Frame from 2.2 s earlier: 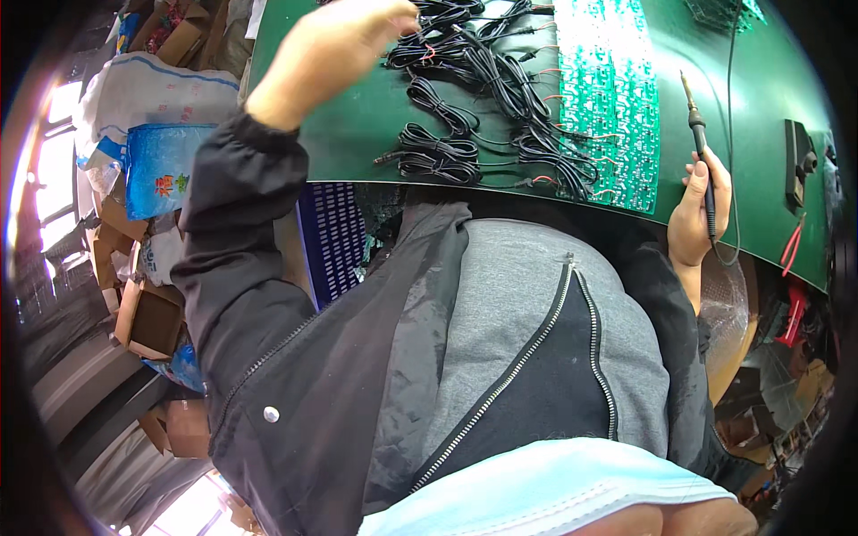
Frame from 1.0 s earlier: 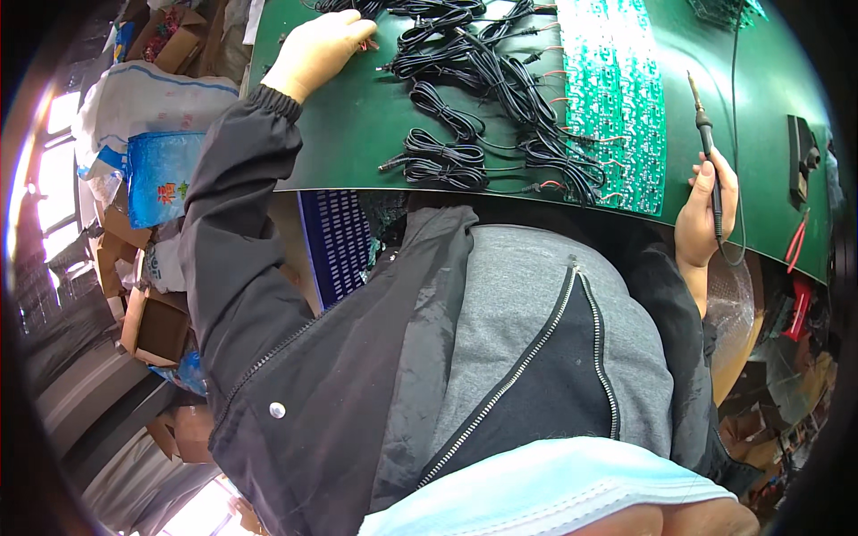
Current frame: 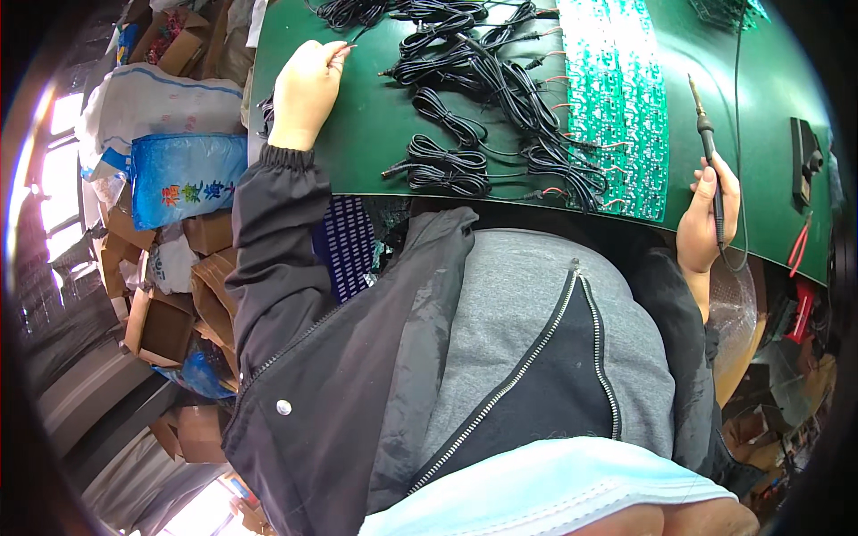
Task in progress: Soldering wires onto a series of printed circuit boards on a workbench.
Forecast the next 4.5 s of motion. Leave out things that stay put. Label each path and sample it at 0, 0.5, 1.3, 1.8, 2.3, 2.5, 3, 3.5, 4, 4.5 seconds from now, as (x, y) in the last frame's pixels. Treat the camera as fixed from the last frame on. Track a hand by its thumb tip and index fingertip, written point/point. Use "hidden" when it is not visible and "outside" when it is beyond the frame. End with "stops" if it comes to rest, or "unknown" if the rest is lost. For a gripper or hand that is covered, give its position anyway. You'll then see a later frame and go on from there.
soldering iron: (709, 155) (712, 160) (712, 168) (712, 189) (702, 191) (703, 190) (729, 186) (737, 181) (710, 186) (708, 185)
bunch of coiled black cables: (269, 110) (318, 24) (530, 148) (537, 163) (539, 168) (540, 170) (541, 166) (534, 158) (542, 168) (543, 159)
left hand: (345, 52)/(342, 45) outside (608, 101)/(609, 91) (617, 119)/(608, 109) unknown
right hand: (708, 172)/(714, 154) (709, 174)/(714, 157) (712, 178)/(718, 158) (733, 209)/(725, 187) (719, 208)/(712, 189) (719, 206)/(712, 184) (740, 203)/(736, 178) (751, 206)/(748, 174) (725, 199)/(719, 177) (721, 195)/(715, 175)

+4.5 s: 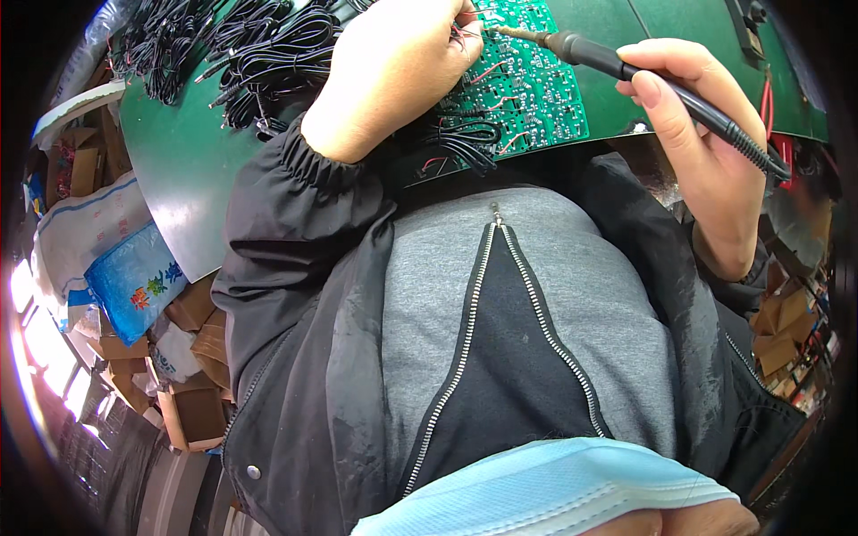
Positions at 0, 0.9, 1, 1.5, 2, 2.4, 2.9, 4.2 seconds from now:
soldering iron: (625, 71) hidden hidden hidden hidden hidden (696, 100) (669, 83)
bunch of coiled black cables: (403, 123) (395, 106) (405, 110) (414, 135) (454, 160) (436, 135) (443, 135) (435, 141)

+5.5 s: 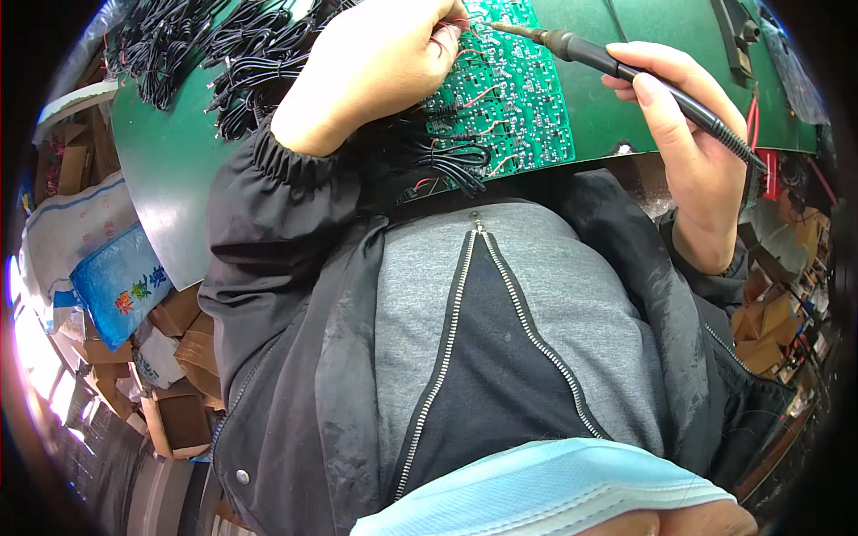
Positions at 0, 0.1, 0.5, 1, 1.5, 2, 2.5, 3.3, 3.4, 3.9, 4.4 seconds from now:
soldering iron: (619, 71) (618, 69) (617, 70) (614, 76) (623, 68) (625, 66) (628, 61) (602, 67) (602, 68) (614, 77) (624, 67)
bunch of coiled black cables: (389, 134) (388, 131) (387, 131) (391, 133) (388, 131) (386, 131) (387, 128) (393, 135) (392, 135) (391, 135) (378, 118)
left hand: (460, 27)/(454, 20) (461, 29)/(454, 21) (454, 25)/(446, 16) (456, 40)/(453, 28) (453, 37)/(448, 27) (451, 36)/(443, 25) (456, 16)/(448, 9) (458, 19)/(447, 15) (458, 19)/(446, 16) (458, 17)/(444, 13) outside
right hand: (644, 81)/(618, 52) (643, 80)/(617, 50) (643, 83)/(615, 51) (638, 84)/(612, 54) (649, 80)/(625, 49) (652, 78)/(627, 47) (657, 76)/(633, 44) (626, 78)/(600, 46) (630, 79)/(603, 47) (638, 87)/(612, 53) (648, 77)/(623, 45)

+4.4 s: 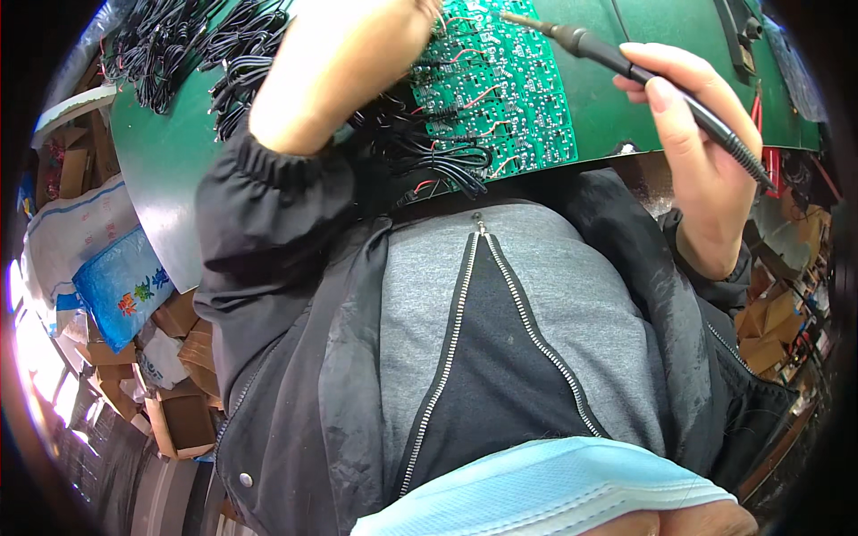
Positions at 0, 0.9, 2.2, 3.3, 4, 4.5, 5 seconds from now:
soldering iron: (633, 71) (640, 46) (618, 44) (636, 34) (636, 35) (636, 35) (640, 24)
bunch of coiled black cables: (385, 118) (383, 103) (391, 111) (384, 106) (395, 110) (390, 106) (352, 81)
right hand: (657, 82)/(632, 49) (669, 64)/(645, 29) (638, 53)/(612, 22) (642, 43)/(617, 12) unknown

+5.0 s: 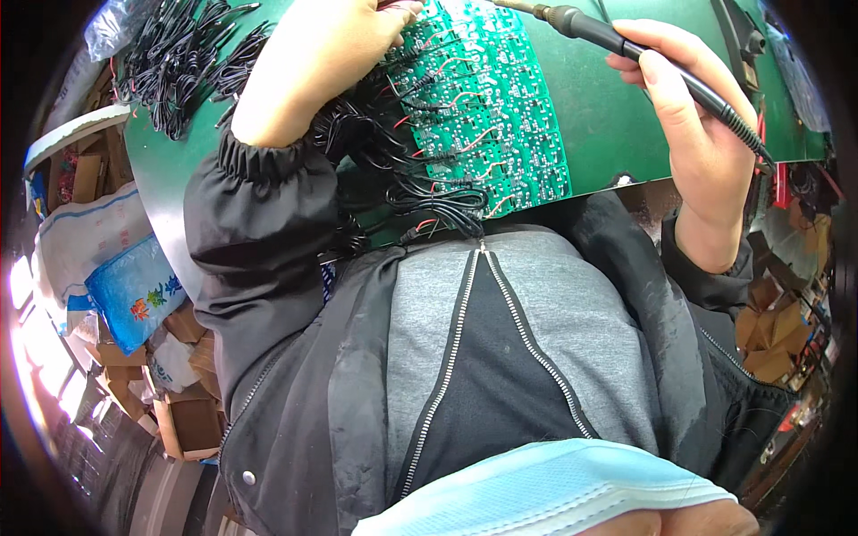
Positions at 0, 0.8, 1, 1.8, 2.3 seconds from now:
soldering iron: (630, 50) (609, 46) (599, 42) (607, 24) outside
bunch of coiled black cables: (355, 118) (385, 128) stops
left hand: (423, 2)/outside (442, 6)/outside (444, 8)/(430, 3) (441, 4)/outside (453, 18)/(434, 5)
right hand: (653, 60)/(626, 28) (616, 53)/(591, 25) (603, 52)/(581, 23) (616, 36)/(597, 9) outside

